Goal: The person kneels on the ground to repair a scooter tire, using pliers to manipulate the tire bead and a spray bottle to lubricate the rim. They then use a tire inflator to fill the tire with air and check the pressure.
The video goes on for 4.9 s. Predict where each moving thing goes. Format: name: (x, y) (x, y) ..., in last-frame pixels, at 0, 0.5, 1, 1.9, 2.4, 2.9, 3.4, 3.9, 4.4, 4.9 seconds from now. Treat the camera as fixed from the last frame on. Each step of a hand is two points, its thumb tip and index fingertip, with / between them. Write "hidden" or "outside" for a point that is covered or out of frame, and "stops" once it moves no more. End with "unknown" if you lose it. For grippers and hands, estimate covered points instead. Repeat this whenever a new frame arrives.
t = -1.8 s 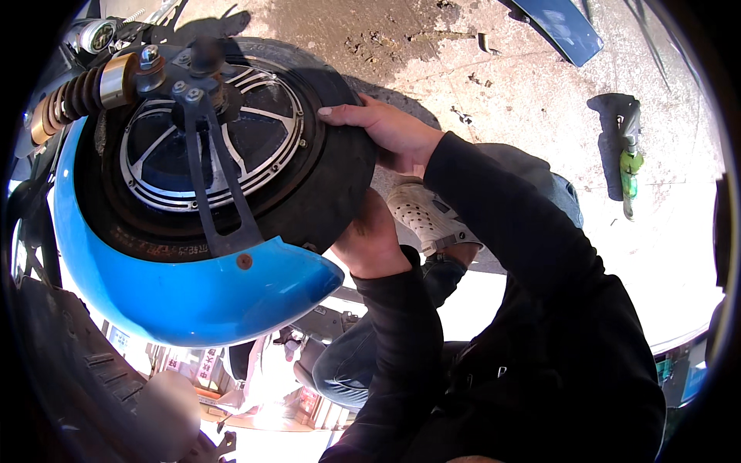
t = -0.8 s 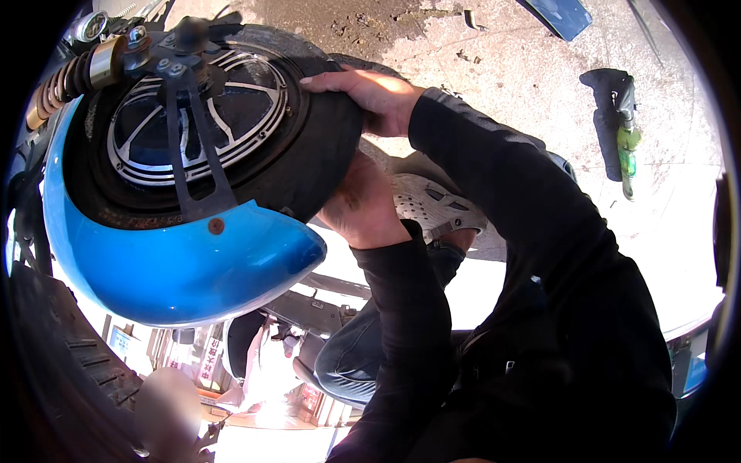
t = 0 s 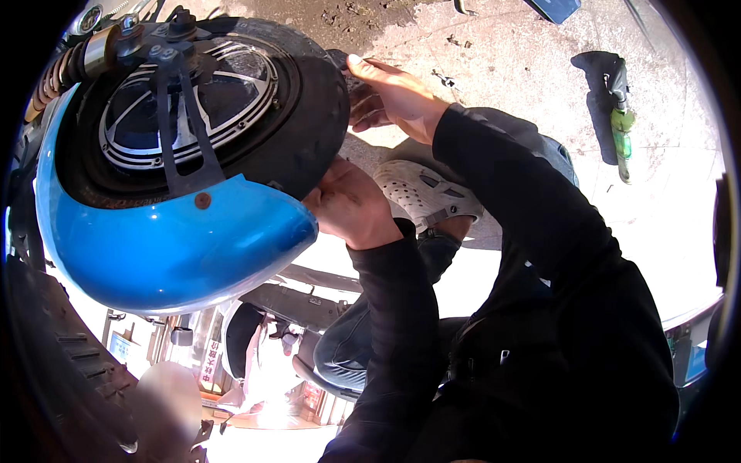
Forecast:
blue-handled needle-nose pliers: hidden hidden (493, 126) (456, 65) (357, 72) (356, 81) (361, 76) (331, 37) (349, 52) (363, 72)
left hand: (293, 170)/(287, 141) (327, 153)/(299, 132) (331, 135)/(265, 135) (333, 136)/(274, 131) (331, 141)/(310, 126) (334, 143)/(300, 134) (336, 141)/(288, 136) (305, 187)/(282, 160) (337, 101)/(280, 129) (333, 110)/(289, 116)
right hand: (344, 98)/(340, 105) (340, 130)/(298, 133) (468, 121)/(461, 121) (500, 107)/(490, 87) (429, 75)/(402, 48) (429, 86)/(386, 60) (433, 73)/(386, 50) (405, 16)/(395, 27) (414, 25)/(364, 25) (431, 72)/(390, 51)

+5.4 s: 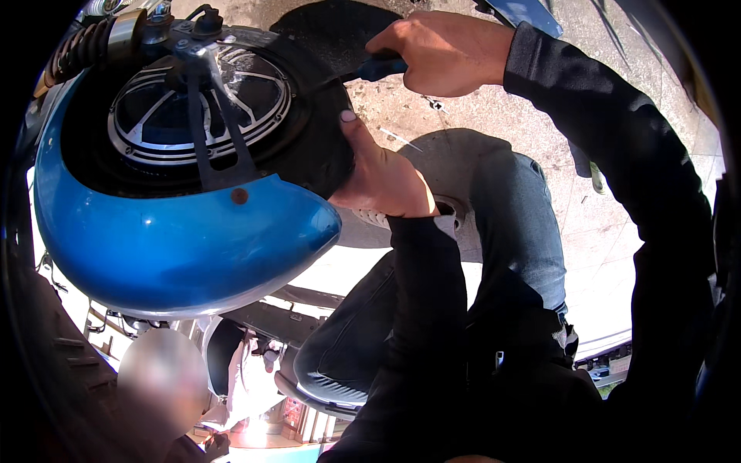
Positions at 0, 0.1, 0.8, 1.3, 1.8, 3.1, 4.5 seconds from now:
blue-handled needle-nose pliers: (361, 71) (366, 80) (380, 80) (372, 84) (367, 88) (369, 80) (503, 88)
left hand: (346, 120)/(293, 134) (346, 120)/(292, 141) (345, 112)/(294, 137) (351, 111)/(302, 112) (354, 107)/(304, 119) (340, 141)/(298, 142) (341, 150)/(279, 147)
right hand: (420, 66)/(382, 52) (420, 79)/(384, 63) (438, 94)/(400, 67) (426, 100)/(399, 78) (418, 106)/(405, 87) (429, 105)/(411, 79) (511, 132)/(515, 105)

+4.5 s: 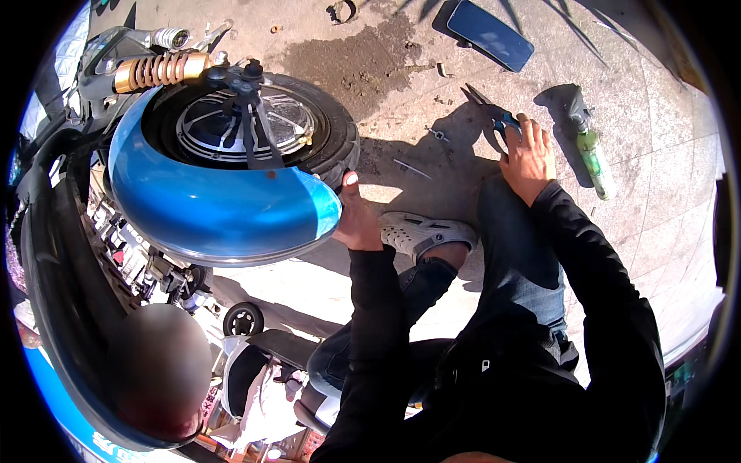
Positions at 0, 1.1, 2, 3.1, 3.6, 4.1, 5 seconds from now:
blue-handled needle-nose pliers: (496, 115) (520, 141) stops
yellow air hose with metal coupler: hidden hidden hidden (215, 72) (215, 72) (215, 72) (50, 175)
left hand: (351, 174)/(304, 172) (290, 346)/(274, 336) (251, 360)/(249, 337) (137, 268)/(143, 269) (59, 191)/(62, 189) (84, 129)/(88, 127) (48, 167)/(50, 165)
right hand: (503, 152)/(503, 126) (569, 141)/(581, 124) (203, 396)/(212, 375) (45, 238)/(44, 227) unknown

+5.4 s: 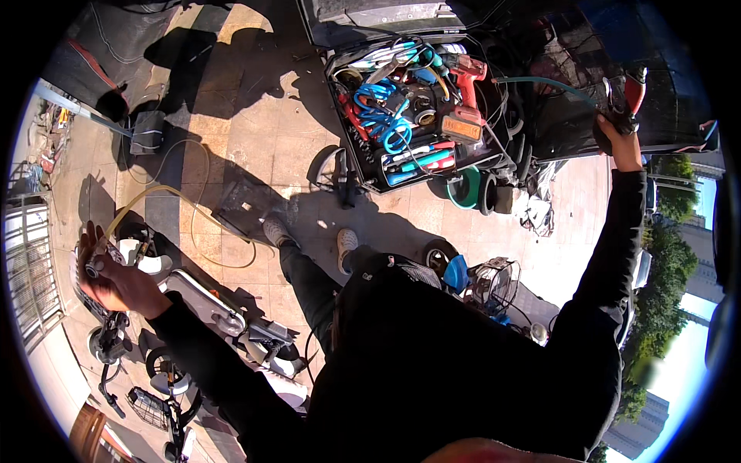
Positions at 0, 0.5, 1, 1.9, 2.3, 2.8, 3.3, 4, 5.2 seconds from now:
tire inflator with gauge and blue hose: (619, 116) (523, 201) (519, 407) outside (499, 462) (509, 432) (484, 404) (469, 388) (474, 384)
yellow air hose with metal coupler: (133, 203) (226, 410) (484, 415) (516, 444) (504, 445) (489, 420) (476, 398) (461, 389) (472, 385)
left hand: (93, 254)/(86, 241) (222, 435)/(188, 375) (496, 412)/(508, 383) (511, 448)/(515, 445) (499, 450)/(503, 446) (500, 431)/(507, 423) (475, 406)/(479, 400) (464, 391)/(466, 385) (475, 386)/(477, 380)
right hand: (599, 118)/(596, 113) (530, 185)/(510, 179) (501, 418)/(514, 387) outside outside/(496, 462) (509, 435)/(510, 429) (491, 364)/(484, 362) (459, 361)/(457, 354) (458, 354)/(454, 352)

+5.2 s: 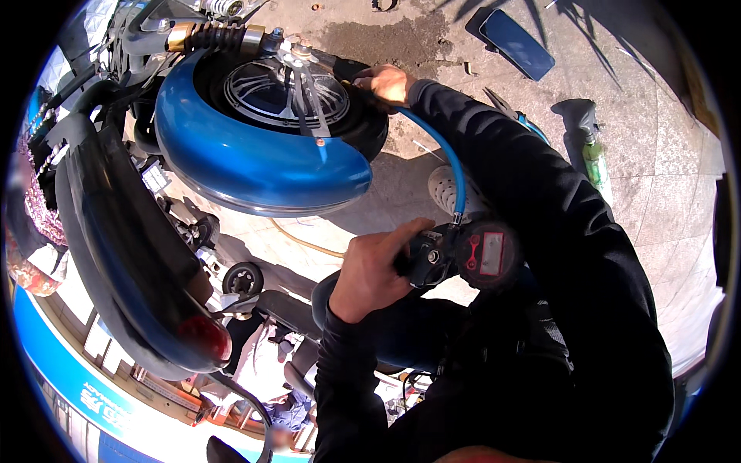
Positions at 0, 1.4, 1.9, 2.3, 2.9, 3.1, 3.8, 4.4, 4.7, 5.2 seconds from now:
tire inflator with gauge and blue hose: (446, 252) (442, 252) (445, 253) (448, 257) (446, 258) (446, 259) (463, 215) (428, 194) (431, 185) (430, 185)
yellow air hose with metal coupler: (307, 244) (318, 247) (313, 248) (315, 248) (318, 249) (318, 245) (362, 228) (347, 229) stops
left hand: (420, 266)/(431, 224) (420, 254)/(416, 235) (412, 259)/(419, 233) (417, 261)/(420, 238) (416, 262)/(418, 246) (418, 262)/(420, 246) (449, 219)/(447, 212) (387, 140)/(354, 132) (382, 141)/(355, 131) (361, 132)/(344, 114)
right hand: (356, 82)/(351, 81) (336, 70)/(337, 67) (351, 91)/(340, 78) (341, 73)/(344, 75) (343, 74)/(345, 74) (345, 76)/(345, 74) (343, 80)/(340, 78) (346, 82)/(342, 80) (344, 83)/(344, 78) (434, 207)/(438, 218)

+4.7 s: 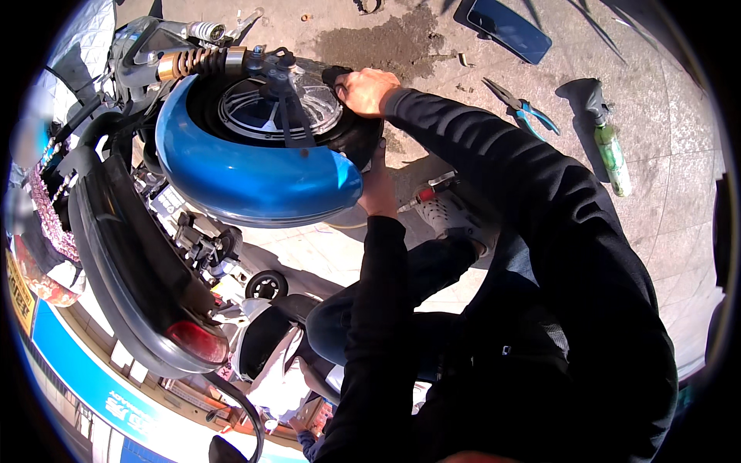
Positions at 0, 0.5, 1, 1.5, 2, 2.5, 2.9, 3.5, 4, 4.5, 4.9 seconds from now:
tire inflator with gauge and blue hose: (440, 185) (441, 185) (473, 163) (503, 167) (511, 183) (523, 184) (499, 222) (470, 254) (465, 266) stops
yellow air hose with metal coupler: (347, 227) (347, 227) (391, 175) (430, 227) (444, 238) (478, 291) (469, 292) (370, 254) (360, 249) (353, 254) (346, 253)
left hand: (382, 145)/(355, 137) (364, 137)/(346, 121) (369, 130)/(353, 113) (366, 131)/(350, 116) (371, 140)/(356, 126) (366, 137)/(345, 132) (365, 139)/(352, 137) (455, 288)/(439, 243) (450, 283)/(429, 252) (446, 284)/(426, 250) (442, 286)/(423, 252)
right hand: (338, 90)/(340, 86) (446, 207)/(451, 219) (448, 161)/(457, 165) (473, 178)/(487, 176) (482, 193)/(491, 188) (492, 211)/(479, 192) (481, 245)/(475, 235) (388, 80)/(384, 79) (336, 98)/(350, 106) (343, 90)/(340, 98) (352, 92)/(338, 94)

